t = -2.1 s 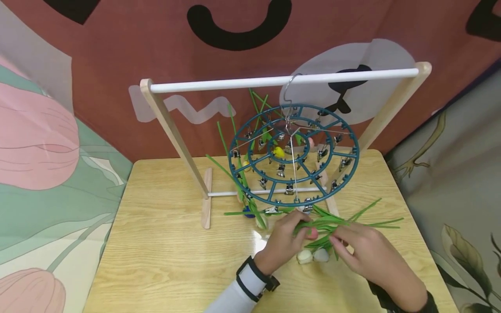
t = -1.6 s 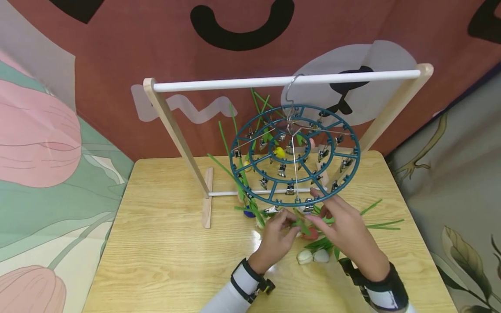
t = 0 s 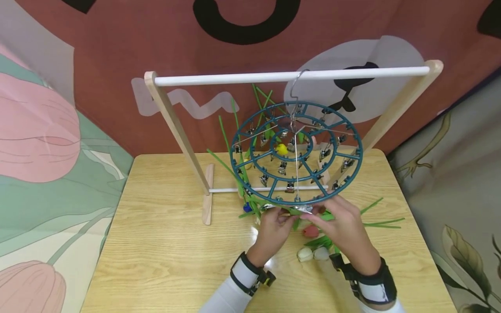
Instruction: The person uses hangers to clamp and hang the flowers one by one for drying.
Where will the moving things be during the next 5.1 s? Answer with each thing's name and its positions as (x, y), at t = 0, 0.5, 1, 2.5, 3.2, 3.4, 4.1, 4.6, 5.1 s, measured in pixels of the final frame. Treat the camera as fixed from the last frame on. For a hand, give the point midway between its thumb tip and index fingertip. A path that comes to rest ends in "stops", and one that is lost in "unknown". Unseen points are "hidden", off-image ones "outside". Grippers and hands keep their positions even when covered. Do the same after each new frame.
pink tulip: (287, 210) (278, 208) (276, 208) (253, 204) (235, 194) (236, 197) (240, 208) (241, 190) (241, 190)
left hand: (300, 212) (299, 211) (298, 213) (265, 212) (250, 203) (250, 202) (255, 220) (277, 247) (308, 243)
right hand: (309, 213) (306, 210) (304, 212) (318, 202) (345, 206) (372, 201) (378, 218) (363, 224) (354, 223)

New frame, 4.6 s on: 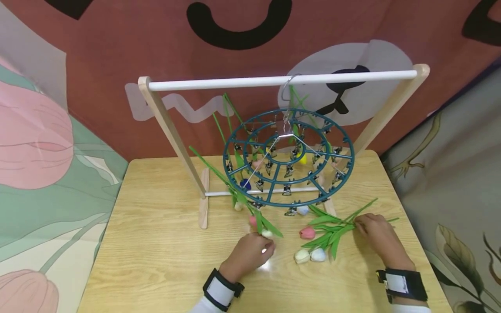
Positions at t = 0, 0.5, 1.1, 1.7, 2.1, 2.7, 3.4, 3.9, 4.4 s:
pale blue tulip: (335, 220) (335, 220) (337, 216) (332, 215) (329, 221) (319, 223) (287, 219) (278, 213) (275, 211)
left hand: (274, 250) (304, 244) (318, 221) (308, 218) (309, 224) (304, 225) (292, 224) (290, 222) (288, 217)
right hand: (358, 225) (350, 224) (344, 217) (341, 216) (332, 217) (337, 234) (294, 209) (290, 207) (291, 215)

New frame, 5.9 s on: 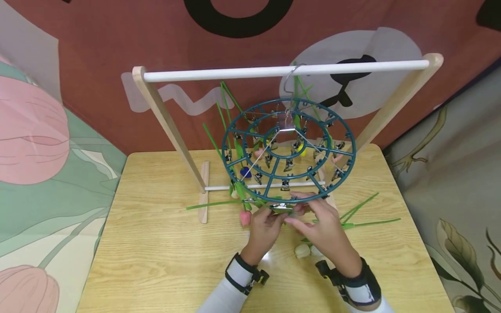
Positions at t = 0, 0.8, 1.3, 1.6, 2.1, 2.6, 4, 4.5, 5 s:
round teal clip hanger: (289, 149) (282, 149) (277, 149) (280, 149) (284, 152) stops
pale blue tulip: (274, 207) (251, 203) (234, 198) (229, 195) (225, 192) (227, 193) (243, 198) stops
left hand: (287, 211) (269, 212) (253, 206) (248, 204) (243, 201) (242, 200) (298, 241) (318, 233) (312, 225)
right hand: (291, 210) (336, 185) (317, 201) (311, 208) (330, 226) (389, 222) (363, 224) (356, 223) (346, 223)

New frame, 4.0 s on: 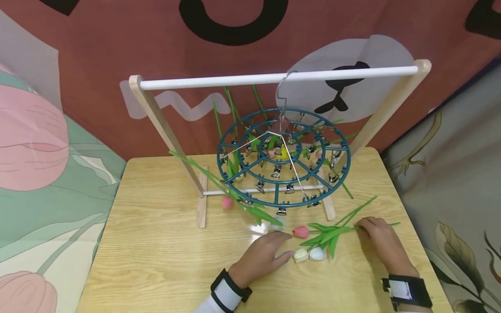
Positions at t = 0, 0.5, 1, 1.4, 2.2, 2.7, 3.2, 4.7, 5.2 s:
pink tulip: (341, 228) (341, 228) (338, 226) (332, 225) (286, 221) (276, 216) (275, 214) stops
left hand: (295, 245) (316, 237) (310, 229) (304, 227) (297, 224) (291, 225) (292, 217) (290, 216) (284, 213)
right hand: (361, 228) (353, 226) (343, 226) (336, 223) (309, 222) (282, 210) (288, 213) (287, 216) (292, 219)

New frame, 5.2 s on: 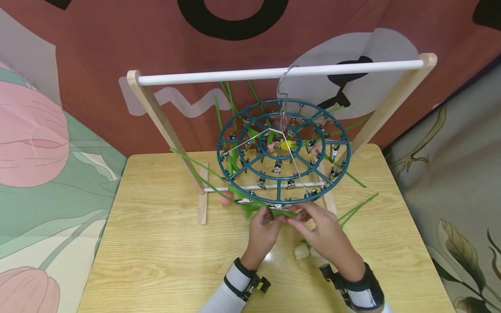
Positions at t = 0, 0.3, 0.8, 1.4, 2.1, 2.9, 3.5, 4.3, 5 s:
pale blue tulip: (346, 218) (346, 218) (346, 218) (346, 218) (342, 232) (345, 235) (342, 234) (336, 234) (319, 221)
left hand: (284, 210) (280, 212) (278, 221) (295, 248) (319, 239) (325, 234) (316, 231) (312, 227) (309, 225)
right hand: (292, 216) (318, 215) (358, 212) (355, 222) (346, 227) (350, 225) (331, 221) (339, 202) (320, 196)

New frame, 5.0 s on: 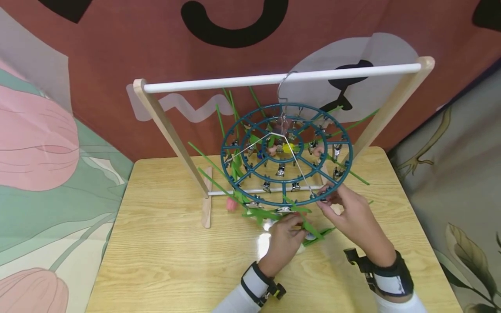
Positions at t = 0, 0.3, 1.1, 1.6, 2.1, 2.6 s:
pale blue tulip: (301, 219) (294, 215) (282, 210) (280, 211) (278, 210) (266, 210)
left hand: (311, 227) (311, 226) (301, 214) (299, 215) (299, 216) (288, 215)
right hand: (322, 198) (320, 207) (310, 217) (305, 217) (334, 208) (336, 170)

